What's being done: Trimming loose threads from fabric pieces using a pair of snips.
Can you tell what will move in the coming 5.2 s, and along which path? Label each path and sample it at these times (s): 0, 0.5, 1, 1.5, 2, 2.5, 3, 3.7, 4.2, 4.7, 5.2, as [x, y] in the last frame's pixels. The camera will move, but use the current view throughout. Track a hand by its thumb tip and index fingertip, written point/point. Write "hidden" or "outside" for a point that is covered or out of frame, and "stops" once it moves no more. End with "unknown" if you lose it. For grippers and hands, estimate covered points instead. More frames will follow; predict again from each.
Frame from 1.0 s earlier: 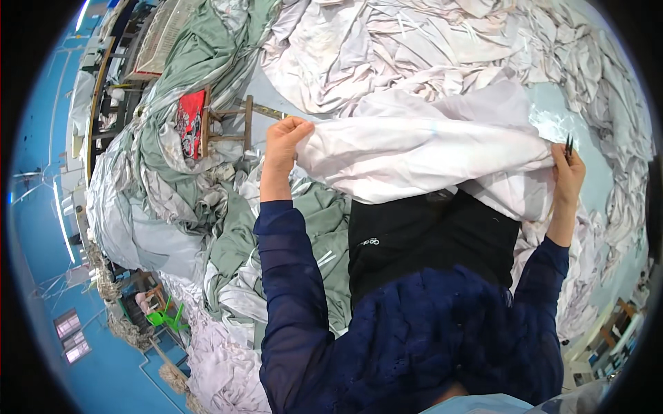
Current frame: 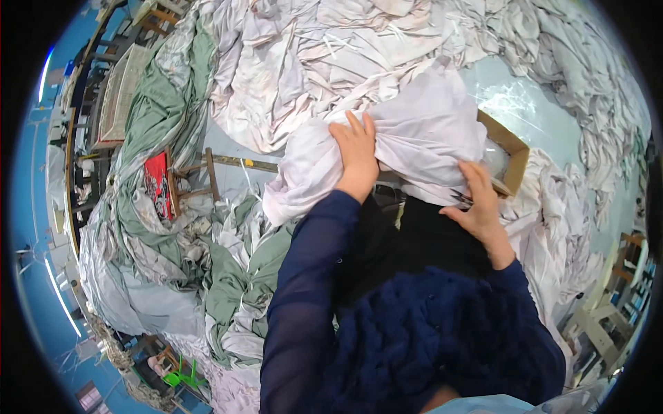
pale pink fabric piece: [399, 145] [395, 129] [356, 173] [399, 127] [384, 130] [353, 157] [271, 183] [342, 221] [383, 222] [426, 208] hidden
black thread snips: [463, 200] [456, 190] [449, 159] [455, 152] [412, 61] [329, 277] [517, 80] hidden hidden [448, 237] hidden
left hand: [368, 148]/[364, 115] [298, 104]/[293, 84] [326, 146]/[315, 126] [334, 131]/[320, 111] [337, 125]/[335, 116] [331, 146]/[329, 134] [344, 176]/[343, 159] [449, 296]/[465, 256] [409, 192]/[395, 168] [448, 197]/[428, 173] unknown
right hand: [447, 208]/[462, 163] [445, 190]/[467, 157] [435, 164]/[450, 134] [446, 149]/[441, 152] [399, 66]/[403, 65] [343, 311]/[309, 311] [503, 61]/[511, 35] [377, 208]/[370, 196] [410, 221]/[403, 201] [449, 231]/[446, 197] unknown

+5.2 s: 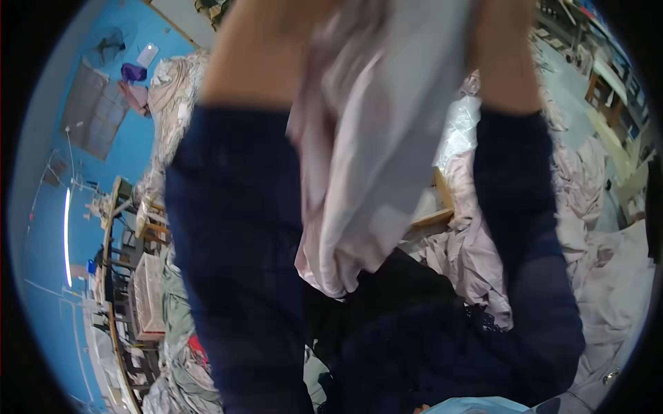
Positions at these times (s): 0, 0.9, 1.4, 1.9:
pale pink fabric piece: [373, 140] [528, 232] [510, 204] [502, 203]
left hand: outside [462, 267]/[478, 249] [324, 263]/[326, 249] [260, 288]/[260, 281]
right hand: outside [590, 175]/[585, 162] [456, 237]/[457, 235] [495, 251]/[494, 251]

